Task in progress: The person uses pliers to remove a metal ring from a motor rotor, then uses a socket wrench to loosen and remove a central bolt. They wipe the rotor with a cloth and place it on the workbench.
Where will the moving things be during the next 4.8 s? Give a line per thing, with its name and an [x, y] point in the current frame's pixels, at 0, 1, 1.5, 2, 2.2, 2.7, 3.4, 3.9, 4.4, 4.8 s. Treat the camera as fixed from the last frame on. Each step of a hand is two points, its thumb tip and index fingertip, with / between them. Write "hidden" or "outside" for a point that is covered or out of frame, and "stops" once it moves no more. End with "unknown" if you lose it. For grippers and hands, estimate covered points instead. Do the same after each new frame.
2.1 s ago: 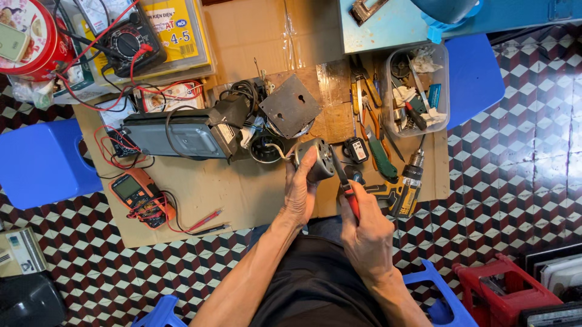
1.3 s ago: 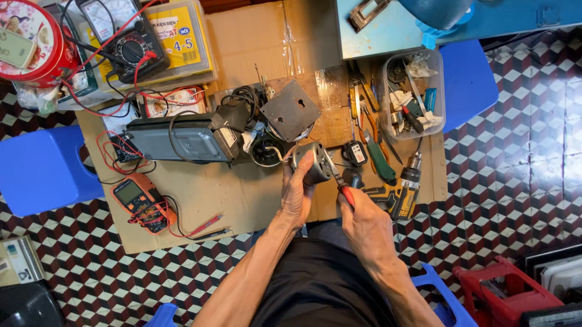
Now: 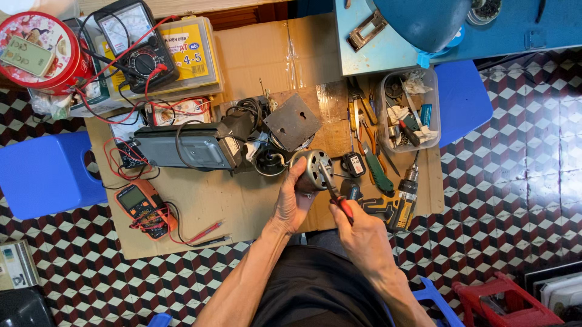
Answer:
round metal motor: [312, 171] [203, 188] [190, 193] [160, 221] [141, 220] [99, 223] [30, 231] [59, 220] [67, 213] [41, 207]
red-handled long-nose pliers: [337, 198] [240, 203] [216, 233] [192, 249] [178, 244] [124, 253] [57, 265] [79, 262] [71, 264] [56, 280]
left hand: [298, 162]/[312, 156] [178, 171]/[208, 169] [163, 177]/[193, 174] [137, 205]/[175, 203] [118, 203]/[157, 200] [74, 203]/[123, 206] [8, 208]/[50, 208] [27, 201]/[75, 198] [27, 195]/[88, 194] outside/[63, 183]
right hand: [333, 209]/[336, 208] [229, 213]/[229, 213] [208, 244]/[208, 255] [189, 263]/[197, 270] [179, 253]/[184, 261] [121, 261]/[128, 276] [49, 276]/[60, 294] [73, 271]/[72, 287] [63, 270]/[62, 283] [40, 302]/[44, 304]

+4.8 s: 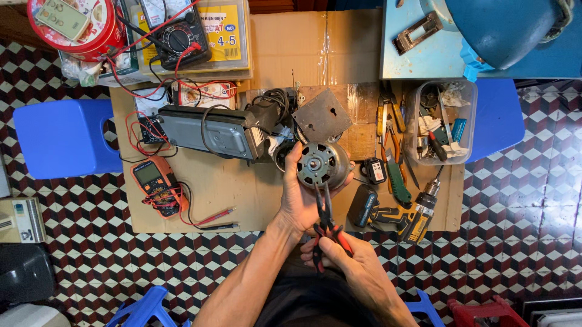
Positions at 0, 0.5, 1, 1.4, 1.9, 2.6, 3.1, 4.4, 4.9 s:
round metal motor: [322, 165] [304, 174] [311, 185] [310, 187] [311, 185] [310, 181] [314, 174] [316, 169] [322, 168]
red-handled long-nose pliers: [326, 225] [331, 216] [351, 213] [341, 211] [349, 210] [350, 210] [346, 210] [354, 210] [360, 209]
left hand: [296, 144]/[333, 147] [281, 156]/[320, 158] [293, 165]/[314, 167] [296, 159]/[314, 160] [299, 154]/[316, 163] [295, 147]/[315, 158] [287, 152]/[322, 157] [292, 152]/[316, 153] [299, 153]/[315, 150]
right hand: [325, 240]/[312, 243] [329, 226]/[317, 226] [347, 223]/[341, 220] [340, 225]/[337, 226] [346, 223]/[342, 224] [345, 219]/[344, 228] [337, 219]/[328, 213] [344, 219]/[336, 223] [353, 217]/[344, 213]

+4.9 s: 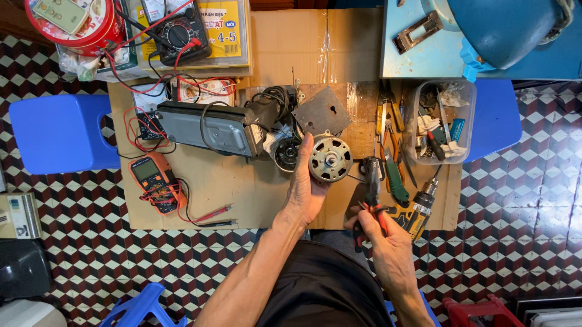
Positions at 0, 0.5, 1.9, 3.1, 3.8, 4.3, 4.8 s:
round metal motor: [329, 159] [327, 161] [323, 163] [323, 176] [324, 176] [324, 162] [322, 165]
red-handled long-nose pliers: [372, 204] [372, 201] [364, 204] [349, 209] [342, 215] [323, 207] [331, 206]
left hand: [305, 141]/[321, 139] [300, 140]/[329, 145] [290, 138]/[331, 145] [314, 150]/[327, 162] [312, 156]/[328, 158] [302, 146]/[330, 151] [306, 144]/[328, 154]
right hand: [365, 214]/[354, 210] [365, 211]/[353, 212] [357, 214]/[346, 216] [360, 216]/[347, 225] [342, 222]/[335, 241] [320, 213]/[309, 226] [334, 214]/[318, 222]

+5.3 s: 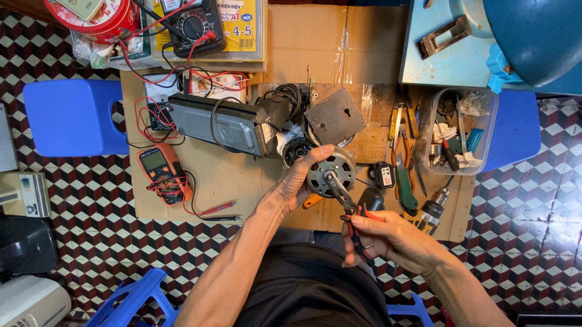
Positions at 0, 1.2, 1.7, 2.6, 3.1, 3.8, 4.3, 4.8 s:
round metal motor: [331, 174] [327, 163] [316, 158] [329, 172] [329, 174] [329, 171] [334, 162] [321, 160]
red-handled long-nose pliers: [351, 208] [322, 210] [306, 202] [373, 198] [391, 201] [368, 197] [383, 170] [367, 157]
left hand: [325, 149]/[337, 159] [302, 149]/[329, 149] [288, 137]/[330, 142] [319, 139]/[333, 158] [324, 144]/[335, 164] [321, 137]/[333, 155] [313, 142]/[333, 144] [292, 147]/[328, 148]
right hand: [356, 215]/[351, 233] [319, 214]/[308, 225] [301, 212]/[286, 220] [368, 215]/[370, 208] [380, 210]/[379, 207] [364, 208]/[369, 199] [353, 185]/[360, 174] [330, 174]/[346, 160]

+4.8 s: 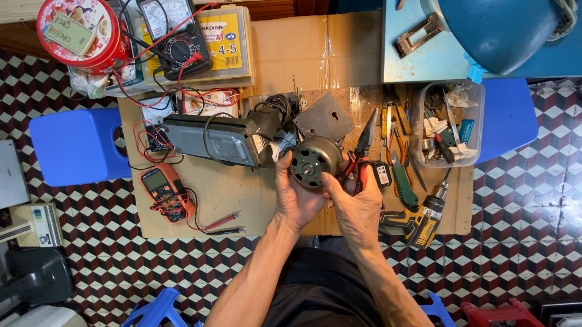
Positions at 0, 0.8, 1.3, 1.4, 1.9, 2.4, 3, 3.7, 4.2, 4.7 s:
round metal motor: [315, 163] [328, 163] [326, 166] [325, 166] [323, 165] [322, 160] [325, 170] [323, 176] [323, 177] [322, 171]
red-handled long-nose pliers: [359, 155] [372, 186] [369, 186] [384, 182] [346, 196] [354, 203] [356, 204] [355, 204] [349, 213] [341, 211]
left hand: [286, 153]/[321, 150] [307, 137]/[343, 140] [307, 140]/[335, 147] [306, 140]/[337, 148] [305, 138]/[337, 149] [302, 131]/[337, 142] [315, 139]/[329, 151] [323, 145]/[333, 161] [320, 147]/[334, 159] [309, 141]/[338, 151]
right hand: [324, 176]/[339, 161] [366, 199]/[357, 199] [363, 199]/[356, 207] [376, 192]/[366, 194] [346, 212]/[344, 214] [352, 218]/[343, 221] [366, 217]/[357, 226] [363, 212]/[359, 232] [352, 218]/[350, 241] [344, 219]/[335, 234]

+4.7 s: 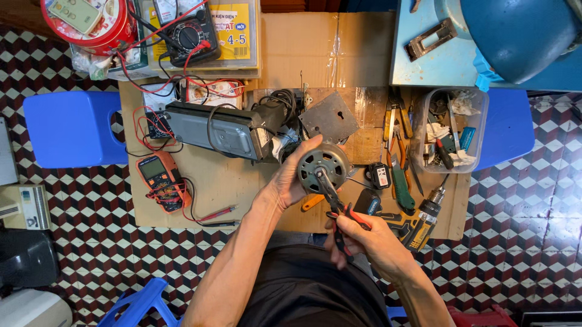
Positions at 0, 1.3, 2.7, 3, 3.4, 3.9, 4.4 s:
round metal motor: [323, 168] [322, 162] [320, 156] [325, 154] stops
red-handled long-nose pliers: [339, 209] [372, 189] [367, 184] [351, 186] [365, 182] [381, 184] [368, 186]
left hand: [312, 136]/[340, 149] [306, 132]/[334, 142] [303, 126]/[333, 133] [309, 125]/[331, 134] [311, 127]/[334, 136] [312, 124]/[334, 136] [314, 124]/[330, 134]
right hand: [342, 217]/[332, 231] [365, 204]/[357, 209] [360, 199]/[357, 201] [350, 201]/[359, 197] [360, 194]/[367, 194] [368, 194]/[376, 200] [361, 203]/[374, 199]

